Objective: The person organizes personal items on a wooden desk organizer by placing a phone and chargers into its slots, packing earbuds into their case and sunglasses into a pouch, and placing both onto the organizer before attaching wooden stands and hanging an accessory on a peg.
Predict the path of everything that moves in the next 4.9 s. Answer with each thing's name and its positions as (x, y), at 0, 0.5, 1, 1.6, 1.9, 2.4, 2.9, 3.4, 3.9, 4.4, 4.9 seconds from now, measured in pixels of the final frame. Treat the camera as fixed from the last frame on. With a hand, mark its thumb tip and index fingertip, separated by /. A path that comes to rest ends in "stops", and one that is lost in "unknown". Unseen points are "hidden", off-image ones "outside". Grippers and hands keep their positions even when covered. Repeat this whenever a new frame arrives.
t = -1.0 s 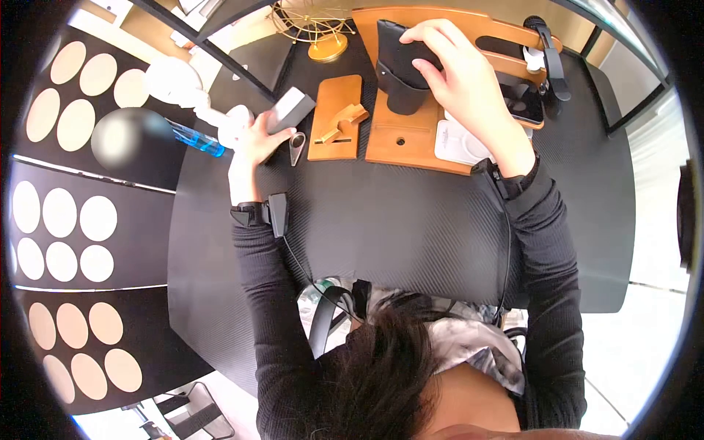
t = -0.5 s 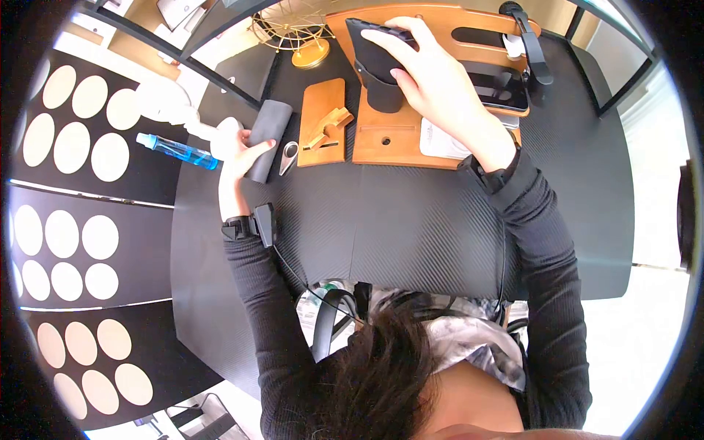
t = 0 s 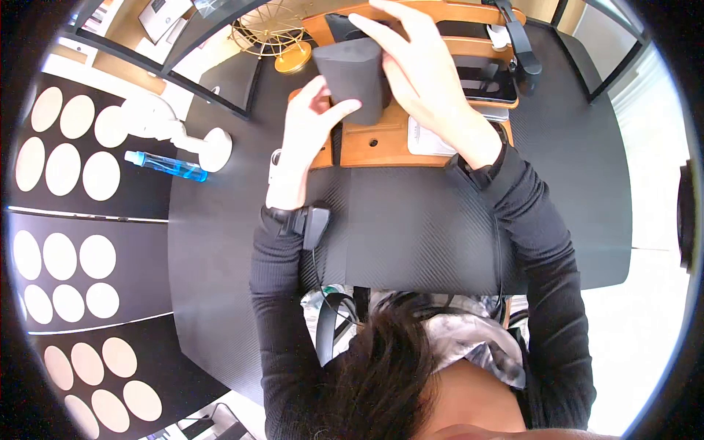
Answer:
wooden phone stand panel: (319, 137) (319, 137) (319, 137) (305, 128) (306, 129) (321, 120) (313, 115) (312, 97) (350, 89) stops
small notched wooden ledge: (313, 132) (315, 131) (306, 151) (306, 154) (305, 155) (317, 146) (310, 146) (334, 141) (367, 130) stops
metal ring accessory: (275, 162) (275, 162) (275, 162) (275, 162) (275, 162) (275, 162) (275, 162) (277, 166) (278, 169) (279, 171) (317, 160)
left hand: (358, 107)/(344, 87) (305, 154)/(307, 125) (283, 159)/(296, 148) (287, 157)/(296, 147) (285, 146)/(282, 137) (304, 141)/(296, 119) (298, 136)/(296, 130) (324, 158)/(314, 110) (311, 151)/(305, 112) (282, 177)/(279, 161) (312, 163)/(298, 148)
right hand: (385, 58)/(363, 20) (372, 83)/(350, 62) (365, 90)/(352, 74) (365, 89)/(352, 72) (366, 90)/(349, 66) (356, 179)/(337, 160) (358, 178)/(349, 166) (339, 107)/(329, 55) (385, 73)/(354, 46) (381, 73)/(350, 38) (328, 183)/(350, 173)

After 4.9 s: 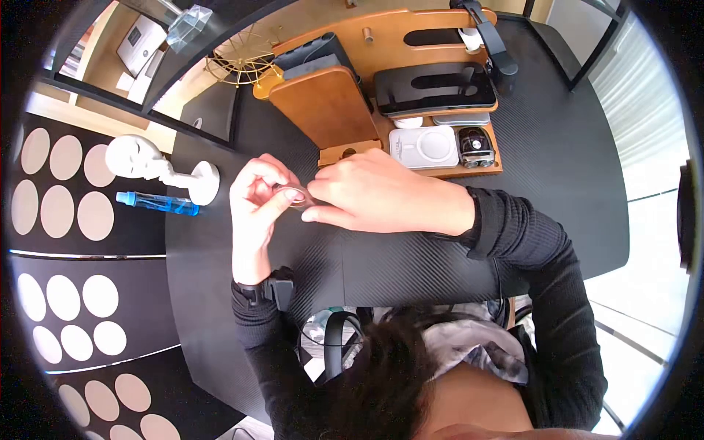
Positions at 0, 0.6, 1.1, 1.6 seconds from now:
metal ring accessory: (297, 197) (386, 43) (378, 39) (374, 40)
left hand: (295, 196)/(279, 183) (298, 164)/(304, 154) stops
right hand: (313, 214)/(334, 201) (388, 63)/(398, 71) (380, 54)/(402, 73) (373, 58)/(394, 76)

